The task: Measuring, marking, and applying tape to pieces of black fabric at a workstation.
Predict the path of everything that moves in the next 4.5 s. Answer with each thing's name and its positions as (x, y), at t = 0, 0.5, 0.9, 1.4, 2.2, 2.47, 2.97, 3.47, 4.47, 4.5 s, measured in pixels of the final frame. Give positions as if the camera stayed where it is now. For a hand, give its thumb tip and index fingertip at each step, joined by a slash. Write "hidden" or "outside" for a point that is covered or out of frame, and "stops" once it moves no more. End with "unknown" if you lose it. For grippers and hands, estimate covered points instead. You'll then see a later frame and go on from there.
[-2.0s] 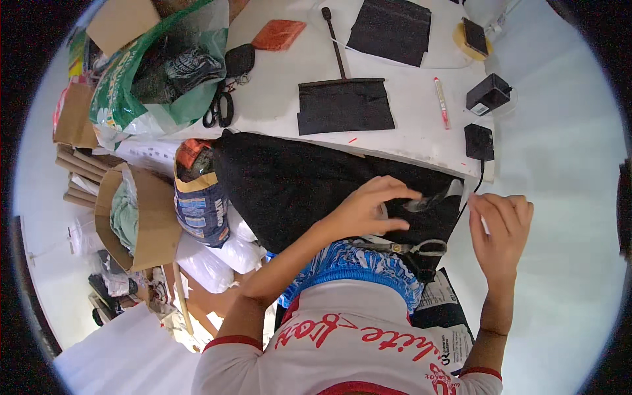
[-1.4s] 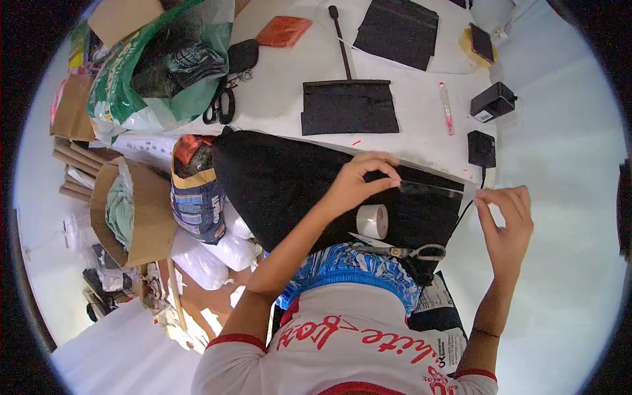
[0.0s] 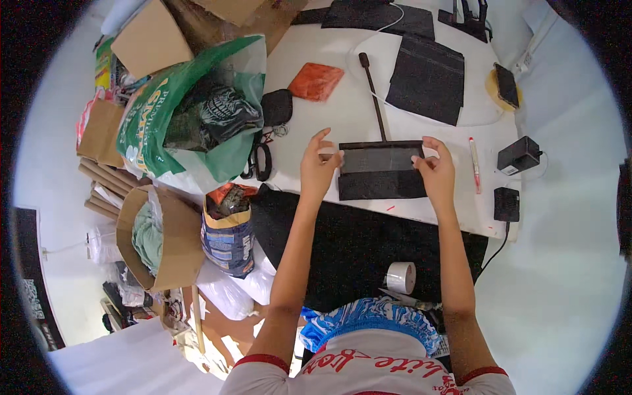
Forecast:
black plastic mailer packet: (381, 175) (381, 175) (381, 175) (381, 175) (396, 170) (393, 170) (419, 168) (387, 216) (326, 266) (327, 266)
long clear tape strip: (380, 160) (377, 157) (374, 158) (389, 160) (397, 161) (392, 160) (411, 159) (383, 211) hidden hidden
left hand: (339, 155)/(329, 131) (342, 152)/(337, 134) (345, 156)/(345, 142) (318, 180)/(318, 158) (172, 284)/(161, 266) (160, 294)/(152, 280) (158, 295)/(152, 283) (364, 230)/(363, 209) (308, 266)/(310, 263) (310, 267)/(312, 263)
right hand: (415, 159)/(423, 143) (412, 156)/(415, 142) (406, 162)/(404, 147) (425, 173)/(439, 158) (391, 195)/(399, 177) (386, 191)/(394, 171) (424, 198)/(428, 182) (415, 241)/(415, 214) (328, 264)/(327, 258) (328, 264)/(327, 258)

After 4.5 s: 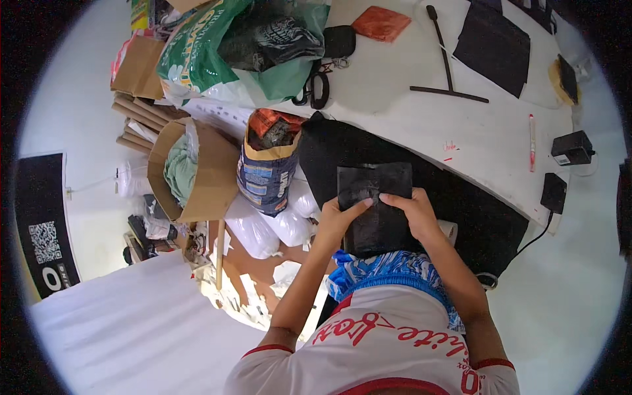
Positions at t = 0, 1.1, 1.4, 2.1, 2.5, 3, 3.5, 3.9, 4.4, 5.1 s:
black plastic mailer packet: (375, 207) (378, 235) (379, 237) (379, 233) (371, 236) (370, 236) (376, 225) (460, 148) (472, 137) (459, 130)
left hand: (363, 200)/(365, 197) (339, 220)/(354, 211) (347, 225)/(356, 222) (355, 224)/(347, 215) (347, 234)/(342, 238) (347, 244)/(343, 251) (345, 227)/(342, 229) (452, 127)/(447, 122) (487, 149)/(494, 134) (467, 141)/(470, 124)
right hand: (383, 200)/(382, 196) (413, 217)/(395, 209) (417, 216)/(401, 213) (400, 219)/(409, 220) (397, 223)/(405, 225) (401, 227)/(405, 227) (412, 219)/(419, 217) (498, 159)/(496, 151) (511, 140)/(509, 134) (459, 83)/(466, 89)

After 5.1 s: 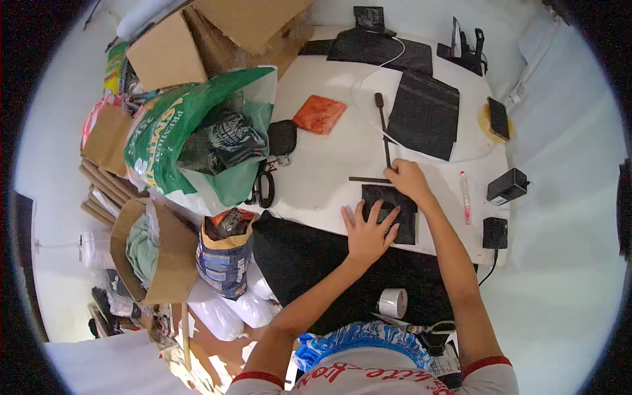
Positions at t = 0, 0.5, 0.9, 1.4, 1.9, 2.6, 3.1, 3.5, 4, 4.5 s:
roll of clear tape: (393, 302) (393, 302) (393, 302) (393, 302) (392, 315) (384, 330) (372, 336) (394, 341) (385, 335) (390, 345)
large metal scissors: (417, 329) (417, 329) (417, 329) (422, 333) (419, 363) (429, 357) (506, 342) (427, 350) (407, 349) (427, 331)
dark T-shaped wrench: (387, 155) (386, 166) (391, 174) stops
left hand: (395, 225)/(397, 210) (394, 228)/(394, 213) (377, 279)/(383, 264) (377, 311)/(393, 300) (372, 326)/(401, 314) (396, 325)/(402, 316) (376, 321)/(381, 317) (391, 313)/(400, 310) (368, 294)/(374, 288) (388, 302)/(394, 295)
right hand: (386, 173)/(394, 175) (383, 185)/(391, 187) (431, 273)/(432, 271) (441, 350)/(442, 329) (437, 371)/(436, 349) (443, 373)/(459, 342) (479, 334)/(484, 333) (403, 356)/(417, 335) (389, 342)/(401, 331) (398, 330)/(407, 334)

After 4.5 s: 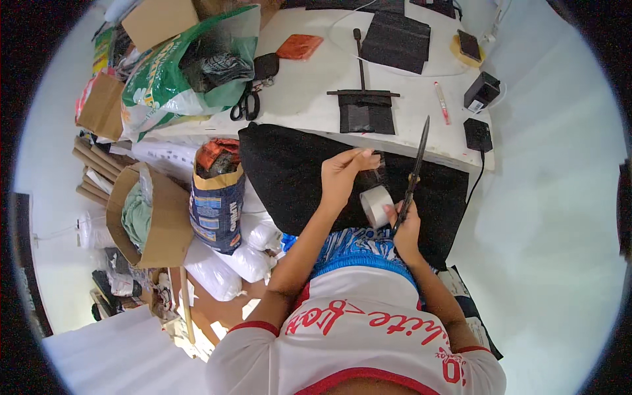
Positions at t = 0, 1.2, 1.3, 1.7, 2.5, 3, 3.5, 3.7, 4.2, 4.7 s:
roll of clear tape: (377, 206) (380, 192) (380, 193) (380, 193) (379, 204) stops
large metal scissors: (413, 179) (444, 178) (444, 177) (431, 174) (423, 183) (409, 230) stops
short clear tape strip: hidden hidden hidden hidden (367, 163) (383, 161) (400, 160) (388, 158) (417, 169) (401, 151)
left hand: (365, 152)/(371, 150) (368, 147)/(384, 150) (368, 145)/(385, 150) (369, 143)/(388, 150) (361, 142)/(381, 144) (370, 152)/(386, 151) (373, 163)/(398, 158) (376, 170)/(396, 159) (328, 151)/(340, 145) (385, 145)/(386, 146)
right hand: (386, 205)/(397, 211) (462, 216)/(470, 181) (462, 215)/(470, 180) (451, 210)/(456, 175) (442, 216)/(449, 190) (446, 253)/(437, 229) (412, 179)/(409, 170) (407, 170)/(406, 164) (436, 166)/(433, 164) (418, 155)/(418, 145)

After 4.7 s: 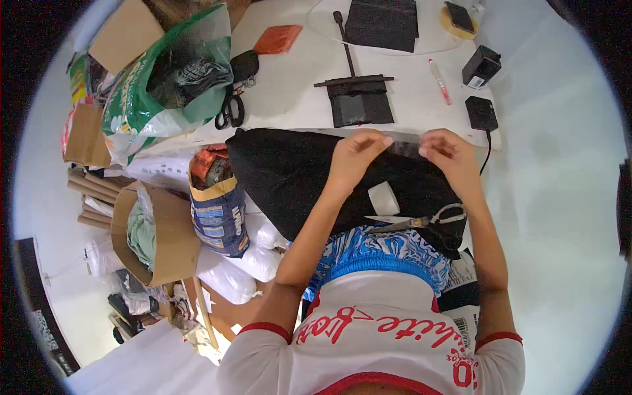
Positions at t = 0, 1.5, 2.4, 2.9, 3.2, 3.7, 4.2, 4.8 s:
black plastic mailer packet: (360, 103) (360, 103) (357, 107) (374, 103) stops
dark T-shaped wrench: (349, 57) (349, 57) (346, 54) (333, 53) stops
white and red marker: (438, 80) (438, 80) (438, 80) (443, 75) (438, 82) (498, 127) (446, 96) (405, 79)
pink marker cap: (446, 98) (446, 98) (446, 98) (452, 117) (455, 133) (462, 167) (386, 193) (355, 113)
left hand: (387, 142)/(387, 143) (351, 86)/(344, 73) (343, 106)/(329, 114) (394, 62)/(397, 70) (378, 98)/(370, 84) (441, 116)/(442, 160) (373, 164)/(374, 184) (360, 107)/(346, 97)
right hand: (424, 151)/(423, 140) (358, 92)/(353, 74) (345, 65)/(356, 64) (450, 74)/(457, 71) (435, 92)/(439, 94) (467, 99)/(469, 126) (606, 152)/(602, 139) (376, 67)/(381, 68)

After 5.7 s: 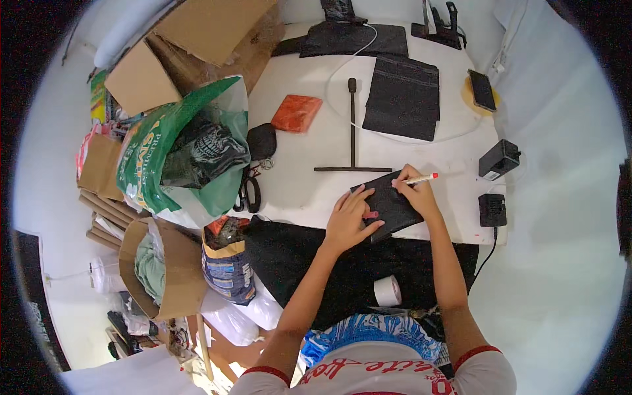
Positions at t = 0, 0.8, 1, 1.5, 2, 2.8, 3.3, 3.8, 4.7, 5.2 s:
black plastic mailer packet: (388, 206) (388, 206) (388, 206) (388, 206) (386, 202) (393, 223) hidden hidden hidden hidden
white and red marker: (418, 180) (429, 176) (428, 175) (426, 178) (452, 176) (459, 183) (453, 183) (451, 200) (468, 251) (472, 206)
pink marker cap: (371, 214) (372, 215) (372, 214) (371, 216) (369, 212) (365, 203) (357, 207) (345, 214) (431, 271) (454, 233)
left hand: (381, 224)/(365, 214) (382, 222)/(367, 214) (383, 222)/(367, 214) (381, 224)/(367, 216) (367, 203)/(354, 190) (384, 234)/(366, 219) unknown
right hand: (394, 181)/(402, 184) (402, 177)/(409, 180) (403, 176)/(411, 178) (403, 178)/(412, 181) (432, 167)/(437, 170) (448, 166)/(442, 167) (438, 166)/(432, 167) (442, 188)/(434, 183) (464, 247)/(435, 267) (474, 191)/(463, 196)

